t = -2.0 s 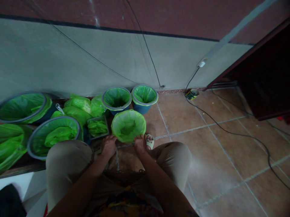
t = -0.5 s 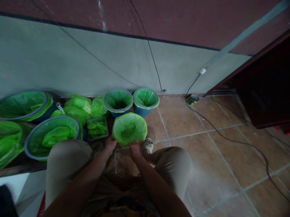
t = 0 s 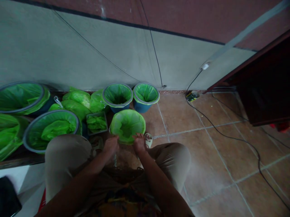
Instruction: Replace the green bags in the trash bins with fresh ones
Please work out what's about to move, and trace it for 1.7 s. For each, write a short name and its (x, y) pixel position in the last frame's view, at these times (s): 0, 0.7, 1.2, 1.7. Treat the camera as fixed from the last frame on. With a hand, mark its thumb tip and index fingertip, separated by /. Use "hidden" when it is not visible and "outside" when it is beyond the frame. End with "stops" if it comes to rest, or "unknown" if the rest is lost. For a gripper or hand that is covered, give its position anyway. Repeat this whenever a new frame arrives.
left hand: (117, 144)/(120, 143) (118, 139)/(120, 139) (124, 144)/(126, 146) unknown
right hand: (134, 141)/(132, 137) (135, 140)/(134, 139) (130, 143)/(128, 142) (135, 139)/(134, 134)

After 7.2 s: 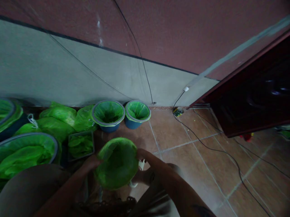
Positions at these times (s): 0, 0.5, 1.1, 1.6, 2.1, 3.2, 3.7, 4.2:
small white bin with green liner: hidden (131, 146) (153, 136) (160, 130) (158, 114) stops
dark blue trash bin: (27, 160) (27, 160) (27, 160) (27, 160) (27, 160) (27, 160) (10, 176) outside
gray bin rim ring: (24, 157) (24, 157) (24, 157) (24, 157) (24, 157) (24, 157) outside outside
green drawstring trash bag: (25, 158) (25, 158) (25, 158) (25, 158) (25, 158) (25, 158) (6, 171) outside

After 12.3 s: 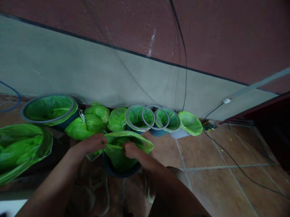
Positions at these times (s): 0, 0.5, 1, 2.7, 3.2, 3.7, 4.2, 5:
left hand: (104, 147)/(104, 149) (103, 146)/(104, 148) (100, 145)/(101, 147) (119, 146)/(121, 149) (119, 145)/(122, 145) (116, 143)/(117, 147) (118, 144)/(120, 147) (128, 127)/(130, 122)

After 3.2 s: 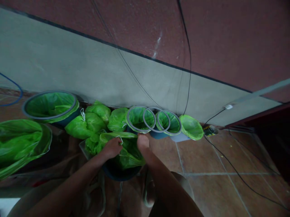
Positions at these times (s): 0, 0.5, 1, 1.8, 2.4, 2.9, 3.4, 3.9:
green drawstring trash bag: (126, 152) (127, 154) (128, 154) (124, 155) (126, 154) (127, 160) (125, 155) (126, 155)
left hand: (119, 146)/(122, 146) (116, 143)/(117, 147) (118, 145)/(120, 148) (130, 129)/(132, 124) (134, 135)/(135, 140) (141, 148)/(140, 154) (133, 135)/(132, 143) (134, 144)/(135, 146)

